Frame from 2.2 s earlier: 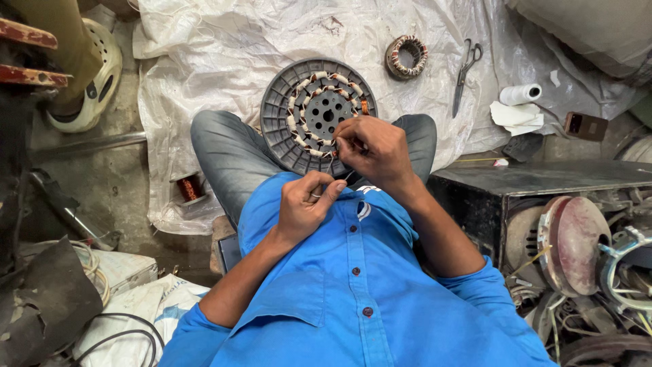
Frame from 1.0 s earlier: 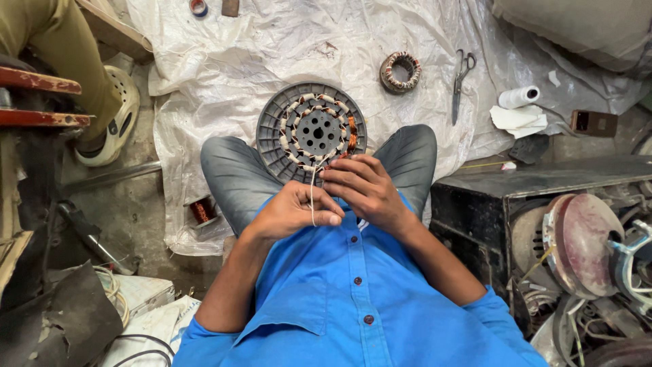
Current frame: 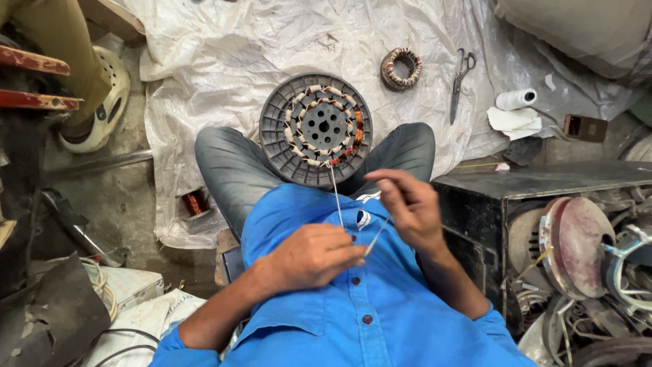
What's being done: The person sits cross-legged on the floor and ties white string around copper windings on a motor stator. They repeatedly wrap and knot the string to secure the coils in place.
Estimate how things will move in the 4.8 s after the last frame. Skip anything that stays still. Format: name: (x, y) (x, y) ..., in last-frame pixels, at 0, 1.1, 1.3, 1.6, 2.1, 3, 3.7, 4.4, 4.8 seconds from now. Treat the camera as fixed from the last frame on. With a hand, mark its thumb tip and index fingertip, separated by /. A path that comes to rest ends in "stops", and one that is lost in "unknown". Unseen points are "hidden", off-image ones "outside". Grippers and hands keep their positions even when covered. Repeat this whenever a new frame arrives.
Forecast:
white string: (340, 216) (334, 191) (330, 191) (328, 189) (326, 187) (329, 185) (323, 205) (328, 198) (325, 195)
left hand: (361, 267)/(364, 252) (321, 173)/(325, 160) (321, 172)/(326, 162) (316, 170)/(321, 160) (330, 148)/(320, 131) (290, 50)/(292, 50) (313, 197)/(325, 182) (323, 214)/(329, 206) (329, 218)/(328, 193)
right hand: (378, 187)/(370, 177) (340, 204)/(335, 203) (339, 198)/(333, 201) (329, 207)/(329, 204) (326, 210)/(324, 204) (329, 207)/(327, 202) (326, 208)/(325, 203) (366, 186)/(361, 176) (342, 197)/(338, 181)

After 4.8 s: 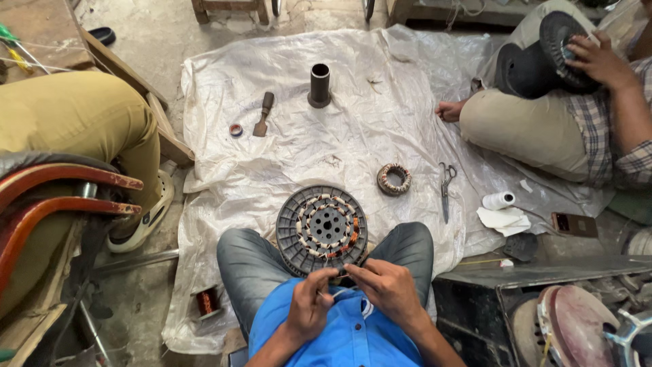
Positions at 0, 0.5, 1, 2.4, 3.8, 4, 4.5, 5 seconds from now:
white string: (337, 278) (340, 286) (323, 263) (331, 266) (329, 264) (330, 258) (329, 255) (335, 258)
left hand: (342, 300)/(340, 277) (335, 281)/(334, 279) (321, 272)/(324, 273) (330, 273)/(325, 268) (330, 274)/(326, 268) (328, 270)/(325, 257) (328, 268)/(329, 259) (330, 271)/(327, 265)
right hand: (351, 280)/(347, 265) (353, 286)/(354, 279) (346, 249)/(347, 246) (339, 240)/(342, 237) (338, 245)/(341, 242) (335, 239)/(336, 235) (332, 239)/(334, 235) (337, 286)/(331, 269)

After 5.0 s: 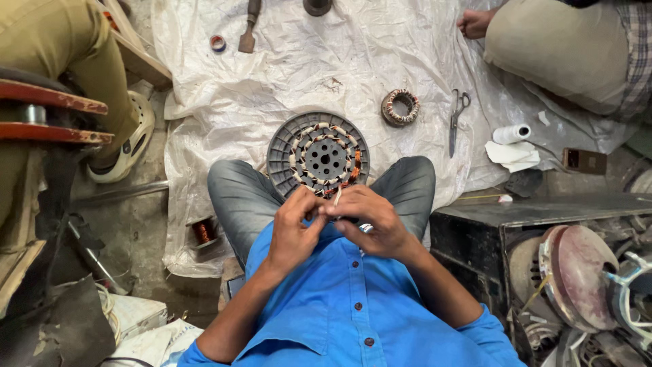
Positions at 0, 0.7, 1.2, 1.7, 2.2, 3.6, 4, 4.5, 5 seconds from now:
white string: (337, 198) (323, 211) (324, 209) (340, 230) (337, 219) (340, 217) (339, 214) (347, 226) (354, 228)
left hand: (331, 210)/(328, 204) (319, 228)/(321, 228) (327, 220)/(331, 207) (350, 254)/(355, 240) (342, 271)/(350, 256) (323, 199)/(323, 189) (318, 200)/(324, 190) (336, 222)/(344, 205) (349, 238)/(341, 228)
right hand: (338, 227)/(333, 210) (326, 221)/(326, 210) (353, 239)/(351, 237) (393, 276)/(392, 275) (338, 221)/(332, 219) (347, 235)/(345, 235) (354, 224)/(349, 230) (349, 239)/(352, 234) (410, 199)/(409, 201)

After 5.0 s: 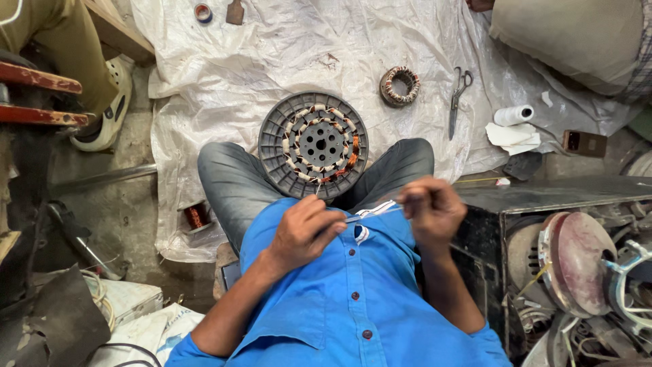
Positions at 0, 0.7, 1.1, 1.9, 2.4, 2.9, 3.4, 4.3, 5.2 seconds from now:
white string: (351, 217) (337, 211) (337, 216) (323, 184) (324, 178) (325, 184) (317, 210) (331, 222) (331, 195)
left hand: (346, 227)/(339, 217) (338, 218)/(336, 215) (334, 213)/(334, 215) (320, 193)/(315, 181) (319, 192)/(331, 179) (326, 195)/(325, 187) (337, 233)/(340, 229) (316, 196)/(317, 182) (308, 188)/(308, 174)
right hand: (411, 187)/(410, 189) (347, 218)/(347, 209) (361, 189)/(360, 184) (326, 160)/(328, 153) (325, 154)/(328, 149) (324, 179)/(324, 165) (340, 194)/(328, 181) (356, 271)/(353, 272) (337, 201)/(335, 202)

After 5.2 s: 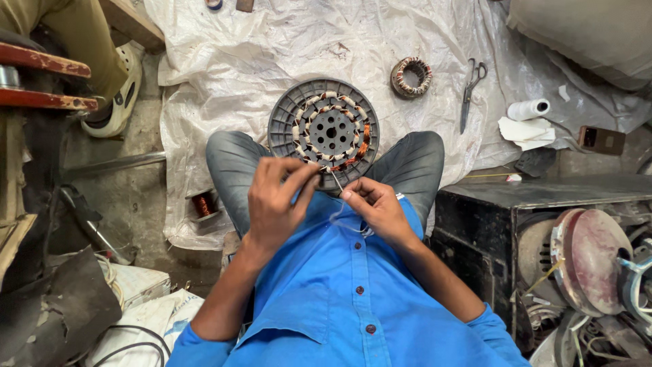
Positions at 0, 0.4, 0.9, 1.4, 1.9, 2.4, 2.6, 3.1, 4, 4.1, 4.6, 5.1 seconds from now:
white string: (339, 189) (340, 189) (336, 192) (337, 192) (339, 193) (334, 199) (346, 193) (345, 192) (327, 201) (323, 190) (331, 211) (341, 214)
left hand: (317, 182)/(318, 167) (327, 178)/(325, 168) (328, 173)/(323, 161) (330, 177)/(328, 169) (327, 177)/(329, 164) (330, 172)/(327, 165) (327, 175)/(326, 164) (327, 176)/(330, 165) (348, 227)/(343, 215) (345, 217)/(340, 201) (326, 194)/(327, 196) (341, 210)/(337, 209)
right hand: (345, 195)/(343, 196) (344, 194)/(342, 195) (341, 197)/(339, 198) (341, 200)/(337, 200) (342, 206)/(341, 205) (336, 211)/(336, 215) (357, 204)/(355, 208) (362, 197)/(358, 202) (366, 190)/(364, 173) (361, 195)/(356, 179) (344, 233)/(341, 221) (362, 199)/(359, 193)

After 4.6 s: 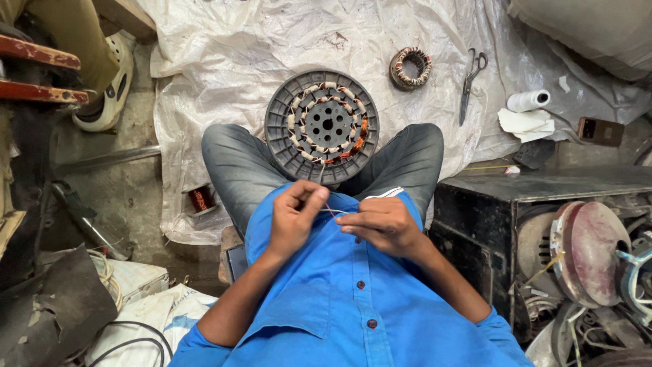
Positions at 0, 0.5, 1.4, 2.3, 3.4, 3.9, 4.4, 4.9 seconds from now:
white string: (329, 209) (340, 211) (340, 203) (333, 167) (332, 198) (335, 197) stops
left hand: (324, 191)/(325, 193) (339, 207)/(335, 207) (341, 208)/(339, 204) (329, 177)/(328, 170) (331, 220)/(330, 219) (324, 214)/(327, 205) (333, 221)/(337, 206) (329, 191)/(324, 168)
right hand: (343, 231)/(340, 219) (361, 196)/(358, 191) (345, 146)/(350, 146) (331, 143)/(337, 135) (335, 198)/(333, 189) (350, 208)/(352, 199) (346, 213)/(347, 206) (338, 213)/(342, 209)

